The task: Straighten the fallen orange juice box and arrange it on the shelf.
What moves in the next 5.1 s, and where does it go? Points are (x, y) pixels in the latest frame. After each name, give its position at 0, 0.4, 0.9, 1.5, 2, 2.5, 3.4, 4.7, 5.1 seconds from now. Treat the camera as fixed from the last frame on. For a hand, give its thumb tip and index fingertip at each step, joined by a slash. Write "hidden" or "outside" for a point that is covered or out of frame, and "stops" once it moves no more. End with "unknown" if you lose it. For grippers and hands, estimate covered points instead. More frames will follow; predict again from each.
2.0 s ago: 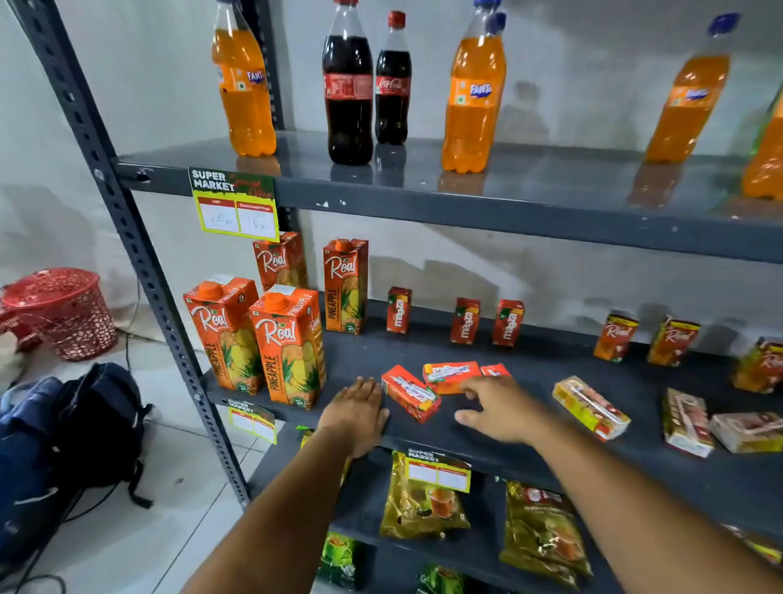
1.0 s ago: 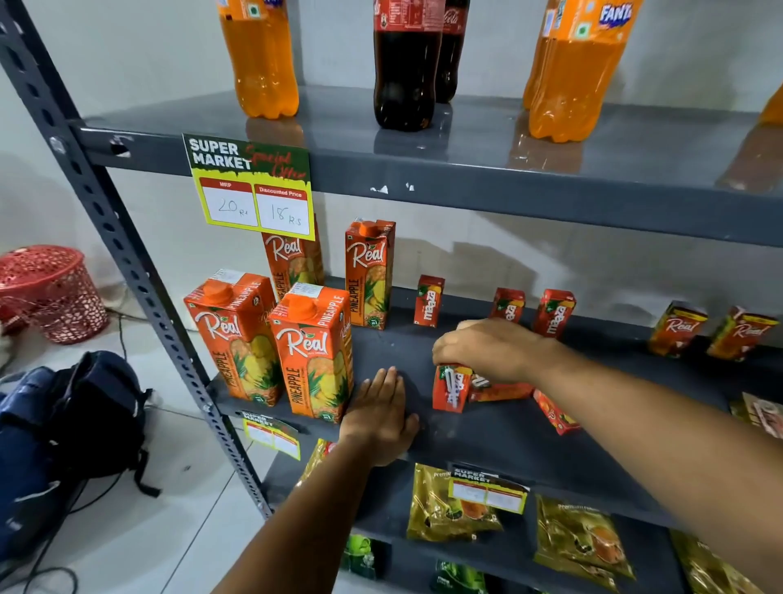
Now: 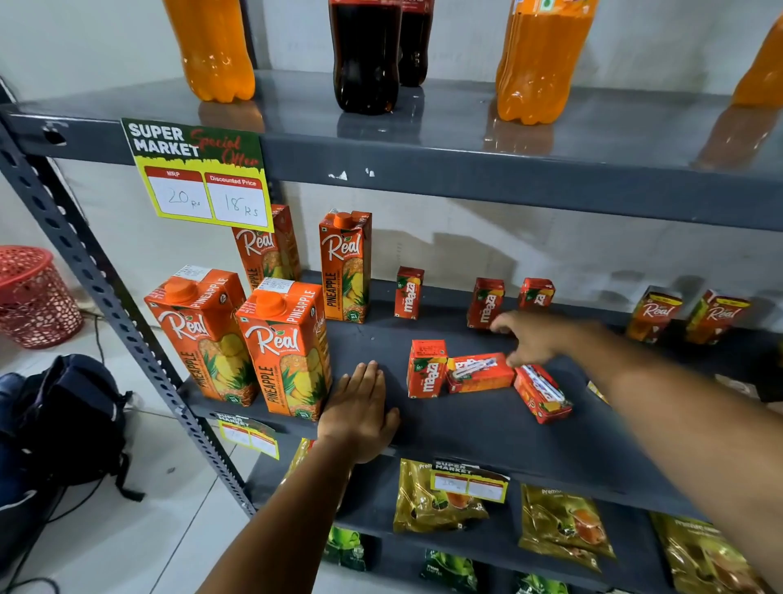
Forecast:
small orange Maaza juice box: (542, 392) (542, 392) (542, 392) (542, 392) (542, 392) (542, 392) (542, 392) (542, 392) (545, 373)
right hand: (506, 366)/(495, 328) (493, 387)/(483, 356) (509, 357)/(473, 337) (506, 367)/(485, 339) (497, 361)/(462, 334) (468, 346)/(479, 338) (476, 386)/(480, 370) (513, 360)/(540, 350) (560, 392)/(554, 361)

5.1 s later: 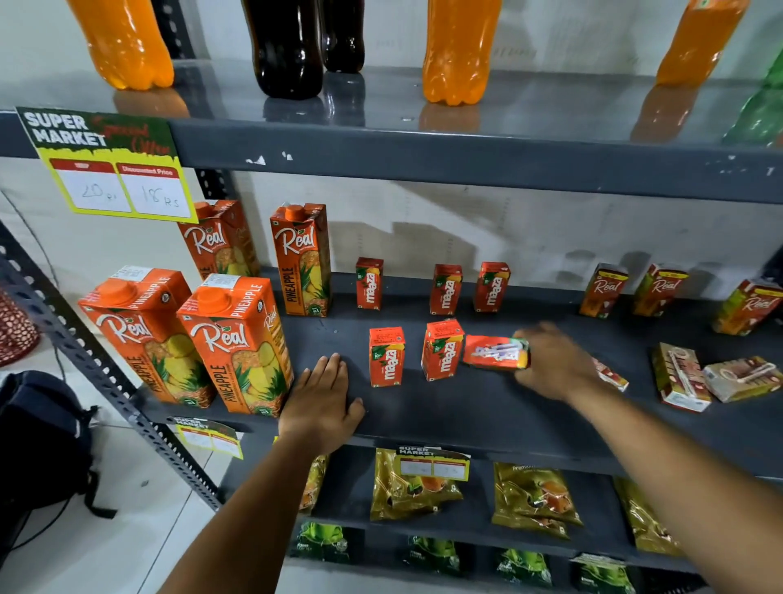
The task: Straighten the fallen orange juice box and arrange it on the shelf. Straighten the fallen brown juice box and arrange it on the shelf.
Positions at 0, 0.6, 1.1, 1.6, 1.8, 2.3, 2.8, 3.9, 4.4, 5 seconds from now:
small brown Real juice box: (608, 375) (608, 375) (608, 375) (612, 373) (627, 376) (662, 371) (658, 369) (623, 361) stops
small brown Real juice box: (680, 376) (680, 376) (680, 376) (680, 376) (680, 376) (680, 376) (680, 376) (680, 376) (704, 371) (698, 369)
left hand: (358, 395)/(341, 356) (358, 394)/(340, 355) (358, 394)/(340, 356) (564, 438)/(549, 400) (575, 427)/(546, 389) stops
right hand: (516, 370)/(510, 340) (510, 343)/(479, 324) (483, 330)/(508, 305) (596, 401)/(612, 393) (608, 401)/(615, 387) (639, 344)/(603, 340) (614, 348)/(647, 340) (654, 382)/(702, 389) (727, 361)/(691, 339) (712, 360)/(712, 328)

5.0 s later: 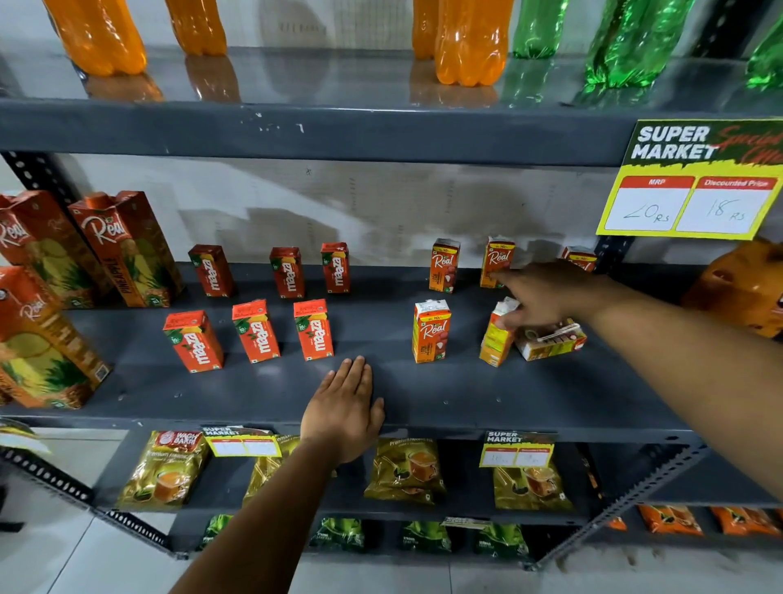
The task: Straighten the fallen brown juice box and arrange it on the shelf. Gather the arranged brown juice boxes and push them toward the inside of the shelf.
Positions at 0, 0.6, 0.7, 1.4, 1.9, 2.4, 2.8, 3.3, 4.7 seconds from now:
small brown Real juice box: (431, 331) (431, 331) (431, 331) (431, 331) (431, 331) (431, 331) (431, 331) (473, 330) (508, 389)
small brown Real juice box: (499, 333) (501, 332) (501, 332) (501, 332) (501, 332) (501, 332) (501, 332) (506, 331) (559, 383)
small brown Real juice box: (551, 339) (552, 339) (552, 339) (570, 333) (569, 336) (569, 339) (569, 332) (539, 331) (596, 383)
left hand: (380, 395)/(366, 358) (379, 395)/(366, 359) (380, 396)/(366, 359) (379, 396)/(365, 360) (379, 396)/(365, 360) (379, 395)/(366, 359) (431, 370)/(410, 327) (485, 361)/(479, 328) (522, 434)/(468, 344)
right hand: (497, 323)/(506, 294) (581, 361)/(565, 320) (579, 361)/(570, 316) (589, 316)/(560, 303) (584, 319)/(551, 300) (559, 306)/(578, 303) (578, 358)/(576, 319) (525, 357)/(522, 323) (623, 429)/(662, 369)

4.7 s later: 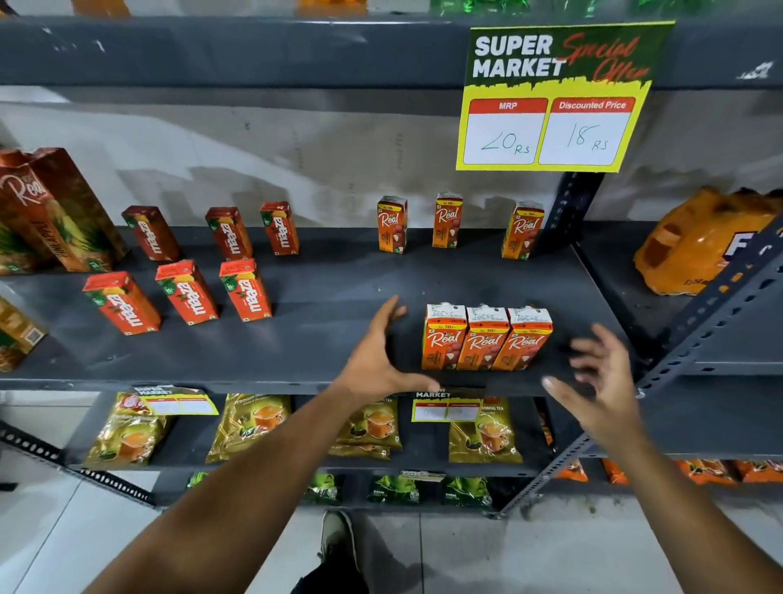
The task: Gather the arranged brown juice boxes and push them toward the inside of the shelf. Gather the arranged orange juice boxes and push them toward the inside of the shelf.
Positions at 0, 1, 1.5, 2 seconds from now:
small orange Maaza juice box: (121, 303) (141, 300) (164, 303) (143, 334)
small orange Maaza juice box: (186, 291) (186, 291) (178, 301) (157, 333)
small orange Maaza juice box: (246, 289) (253, 288) (210, 297) (194, 331)
left hand: (439, 388)/(400, 302) (163, 333)/(146, 290) (178, 335)/(175, 302) (159, 372)/(156, 339)
right hand: (542, 381)/(586, 322) (261, 317)/(263, 279) (195, 343)/(208, 307) (165, 376)/(195, 340)

